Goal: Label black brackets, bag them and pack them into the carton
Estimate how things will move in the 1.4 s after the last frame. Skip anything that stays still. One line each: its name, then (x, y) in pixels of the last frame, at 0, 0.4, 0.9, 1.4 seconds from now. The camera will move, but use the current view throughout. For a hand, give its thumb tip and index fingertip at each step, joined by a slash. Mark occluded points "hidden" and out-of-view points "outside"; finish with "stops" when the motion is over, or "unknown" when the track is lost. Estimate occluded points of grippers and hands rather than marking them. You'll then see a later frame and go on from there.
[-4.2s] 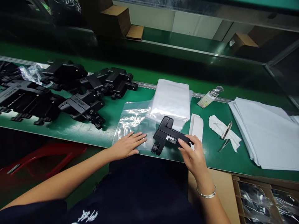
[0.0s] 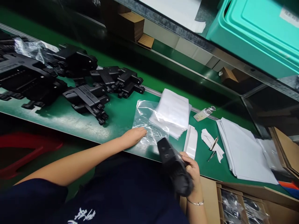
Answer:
black T-shaped bracket: (174, 165) (159, 139) (155, 128) (151, 145)
clear plastic bag: (150, 124) (134, 125) (141, 130) (158, 147)
left hand: (144, 135)/(145, 138) (149, 141)/(147, 144) (167, 146)/(165, 145) (183, 174)/(182, 177)
right hand: (184, 165)/(174, 158) (165, 150)/(164, 143) (161, 148)/(162, 141) unknown

